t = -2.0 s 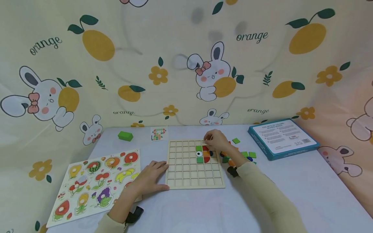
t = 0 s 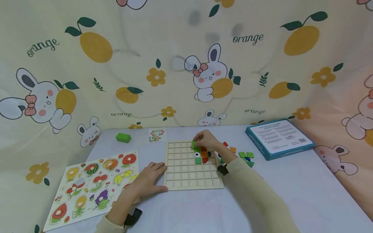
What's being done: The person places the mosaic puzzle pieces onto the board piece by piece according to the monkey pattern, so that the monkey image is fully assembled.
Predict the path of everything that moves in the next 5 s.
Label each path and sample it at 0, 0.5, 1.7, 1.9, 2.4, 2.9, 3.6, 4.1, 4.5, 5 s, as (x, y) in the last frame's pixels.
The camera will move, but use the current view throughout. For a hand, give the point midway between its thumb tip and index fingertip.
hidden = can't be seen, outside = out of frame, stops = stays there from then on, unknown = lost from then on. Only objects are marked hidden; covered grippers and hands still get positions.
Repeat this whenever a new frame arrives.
light green square tile: (250, 155) (250, 155) (250, 155) (250, 155) (250, 155) (251, 156) (218, 143) (187, 148) (183, 149) (184, 151)
right hand: (197, 143) (193, 146) (235, 145) (243, 150) (252, 154) (252, 155) (219, 142) (191, 145) (187, 147) (188, 149)

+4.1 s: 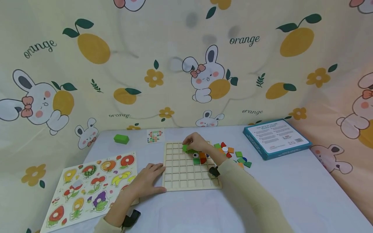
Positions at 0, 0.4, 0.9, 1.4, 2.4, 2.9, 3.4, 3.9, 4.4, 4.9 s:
red quarter-circle tile: (223, 145) (223, 145) (223, 145) (223, 145) (223, 145) (201, 143) (176, 149) stops
right hand: (189, 146) (185, 148) (186, 149) (212, 139) (226, 145) (203, 139) (179, 147) (178, 150) (179, 150) (209, 155)

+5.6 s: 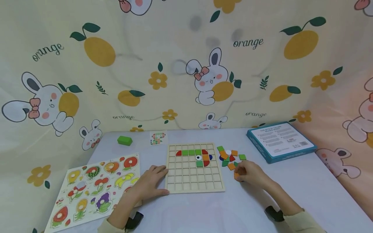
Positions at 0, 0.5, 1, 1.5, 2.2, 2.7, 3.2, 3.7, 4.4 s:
orange square tile: (237, 175) (209, 164) (180, 157) stops
blue semicircle tile: (243, 177) (243, 177) (243, 177) (243, 177) (243, 177) (243, 177) (239, 177) (208, 168) (173, 157)
right hand: (238, 176) (211, 164) (183, 156) (180, 157) (195, 158) (239, 174) (240, 179) (210, 166) (176, 157)

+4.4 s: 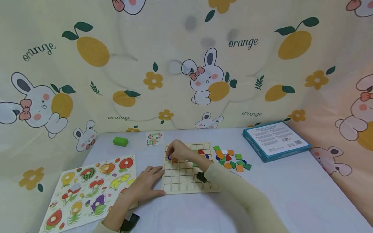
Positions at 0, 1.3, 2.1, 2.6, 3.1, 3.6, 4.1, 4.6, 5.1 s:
right hand: (172, 157) (174, 162) (176, 169) (173, 170) (172, 170) (173, 172) (171, 172) (170, 171) (174, 170)

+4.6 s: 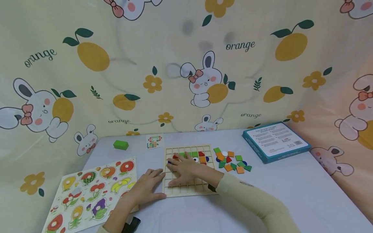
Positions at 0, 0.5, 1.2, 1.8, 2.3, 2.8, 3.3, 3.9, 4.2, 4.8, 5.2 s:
white round eye tile: (224, 153) (224, 153) (224, 153) (224, 154) (223, 148) (198, 152) (183, 160) stops
right hand: (171, 173) (175, 172) (207, 159) (226, 154) (222, 149) (200, 151) (186, 161) (184, 158) (184, 161) unknown

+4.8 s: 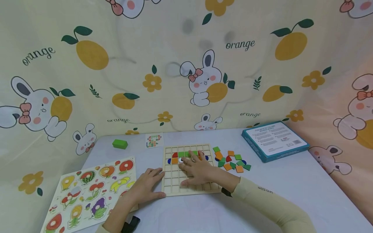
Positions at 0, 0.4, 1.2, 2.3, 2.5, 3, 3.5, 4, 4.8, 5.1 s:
red quarter-circle tile: (228, 159) (228, 159) (226, 158) (201, 156) (185, 162) (177, 164) (175, 166) (175, 167) hidden hidden

